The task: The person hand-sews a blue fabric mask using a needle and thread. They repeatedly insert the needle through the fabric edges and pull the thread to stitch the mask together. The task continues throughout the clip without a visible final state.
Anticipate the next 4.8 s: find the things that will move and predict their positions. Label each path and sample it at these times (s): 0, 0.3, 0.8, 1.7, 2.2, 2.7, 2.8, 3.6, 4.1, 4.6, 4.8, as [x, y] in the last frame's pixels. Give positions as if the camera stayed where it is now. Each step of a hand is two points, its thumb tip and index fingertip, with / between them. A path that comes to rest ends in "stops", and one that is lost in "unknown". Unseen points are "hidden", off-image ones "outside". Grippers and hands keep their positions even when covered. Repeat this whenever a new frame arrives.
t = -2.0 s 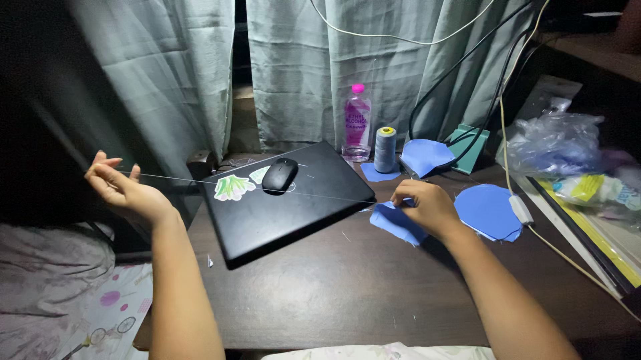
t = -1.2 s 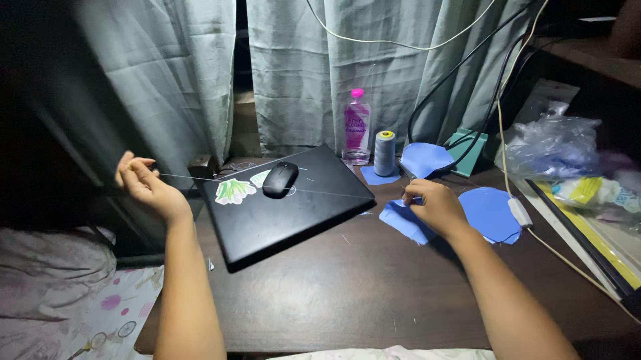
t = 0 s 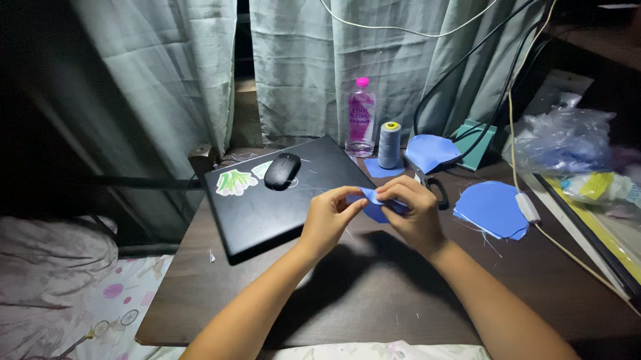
blue fabric mask piece: [379, 207] [375, 204] [384, 195] [396, 209] [420, 201] [444, 193] [448, 193] [411, 207] [381, 214] [374, 213] [374, 204]
sewing needle with thread: [362, 196] [363, 199] [363, 207] [276, 155] [175, 155] [133, 173] [128, 174] [280, 156] [359, 200] [356, 199] [351, 195]
left hand: [366, 201]/[363, 197] [366, 203]/[365, 202] [363, 214]/[358, 211] [273, 151]/[282, 165] [171, 153]/[190, 155] [127, 174]/[149, 166] [122, 175]/[145, 166] [271, 156]/[280, 158] [359, 201]/[360, 207] [356, 200]/[359, 203] [351, 196]/[354, 200]
right hand: [380, 204]/[383, 196] [382, 201]/[386, 197] [401, 189]/[401, 181] [402, 184]/[399, 184] [429, 178]/[428, 177] [458, 173]/[460, 171] [463, 172]/[465, 170] [416, 180]/[413, 182] [386, 194]/[385, 190] [385, 199]/[382, 182] [385, 194]/[386, 177]

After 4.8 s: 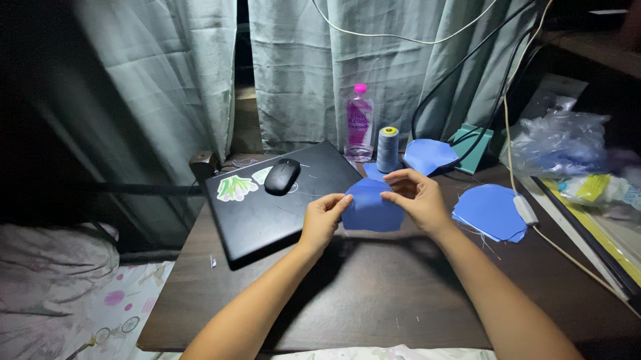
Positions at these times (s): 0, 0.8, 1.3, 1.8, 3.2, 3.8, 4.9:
blue fabric mask piece: [373, 206] [372, 221] [378, 215] [379, 218] [378, 220] [378, 225] [367, 226]
left hand: [350, 198]/[353, 202] [357, 201]/[360, 203] [357, 202]/[358, 203] [344, 195]/[346, 190] [352, 208]/[352, 202] [358, 210]/[358, 201] [352, 205]/[354, 209]
right hand: [383, 196]/[384, 178] [373, 210]/[369, 201] [382, 200]/[378, 191] [379, 199]/[374, 193] [376, 203]/[372, 200] [375, 208]/[371, 206] [368, 222]/[358, 211]

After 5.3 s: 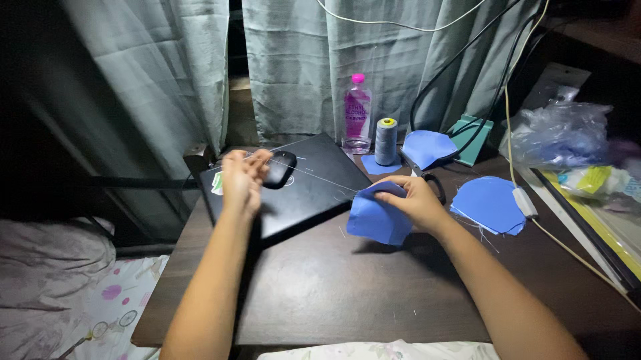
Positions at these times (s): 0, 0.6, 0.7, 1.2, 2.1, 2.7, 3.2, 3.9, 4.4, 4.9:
blue fabric mask piece: [379, 214] [387, 213] [389, 212] [405, 212] [403, 214] [379, 216] [375, 217] stops
sewing needle with thread: [238, 156] [166, 153] [162, 153] [128, 161] [224, 142] [359, 196] stops
left hand: [235, 151]/[242, 151] [162, 152]/[168, 150] [157, 152]/[164, 151] [125, 161]/[134, 160] [224, 142]/[231, 147] [361, 198]/[352, 199] [360, 198]/[354, 203] stops
right hand: [378, 198]/[370, 192] [383, 195]/[379, 190] [385, 195]/[379, 190] [398, 196]/[395, 191] [395, 198]/[392, 192] [375, 201]/[371, 194] [372, 200]/[369, 199] stops

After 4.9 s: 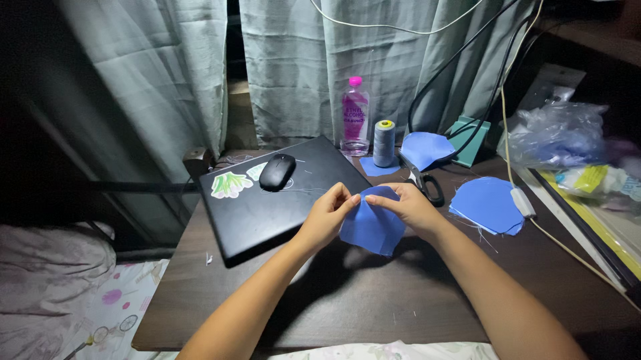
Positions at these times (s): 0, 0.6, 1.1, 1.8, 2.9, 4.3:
blue fabric mask piece: [373, 221] [370, 222] [372, 219] [381, 226] [400, 225] [418, 213]
sewing needle with thread: [358, 197] [357, 198] [356, 195] [318, 167] [193, 100] [132, 154]
left hand: [359, 199]/[350, 206] [357, 198]/[354, 206] [359, 199]/[358, 188] [324, 173]/[328, 172] [181, 102]/[188, 98] [130, 152]/[132, 153]
right hand: [370, 199]/[365, 198] [368, 201]/[363, 201] [371, 198]/[366, 197] [374, 208]/[377, 200] [392, 205]/[393, 198] [414, 194]/[416, 184]

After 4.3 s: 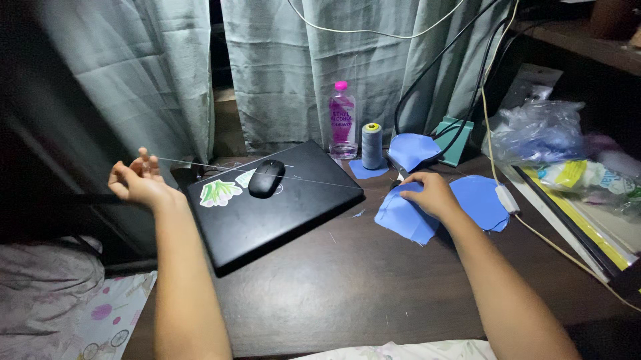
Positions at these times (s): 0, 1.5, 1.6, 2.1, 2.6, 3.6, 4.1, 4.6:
blue fabric mask piece: [407, 214] [386, 195] [386, 204] [383, 209] [380, 211] stops
sewing needle with thread: [119, 166] [321, 158] [345, 171] [356, 186] [349, 179] [358, 189] stops
left hand: [116, 164]/[119, 165] [320, 161]/[318, 160] [344, 178]/[341, 172] [356, 192]/[351, 188] [346, 182]/[347, 174] [352, 198]/[354, 193] stops
right hand: [402, 196]/[403, 186] [393, 183]/[396, 167] [386, 183]/[390, 169] [380, 192]/[380, 174] [378, 193]/[377, 187] stops

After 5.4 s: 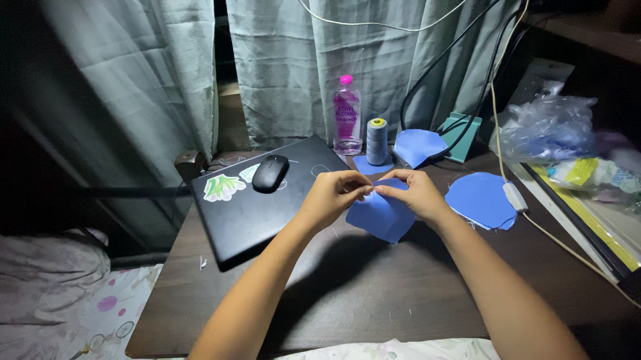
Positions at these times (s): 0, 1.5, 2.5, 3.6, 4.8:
blue fabric mask piece: [382, 212] [390, 209] [407, 216] [387, 213] [380, 211]
sewing needle with thread: [371, 188] [184, 132] [152, 132] [366, 189] [366, 187]
left hand: [371, 190]/[371, 186] [193, 137]/[195, 135] [153, 133]/[154, 140] [366, 191]/[366, 193] [369, 190]/[356, 200]
right hand: [379, 190]/[378, 187] [384, 194]/[384, 188] [394, 199]/[395, 192] [384, 194]/[384, 188] [380, 194]/[377, 180]

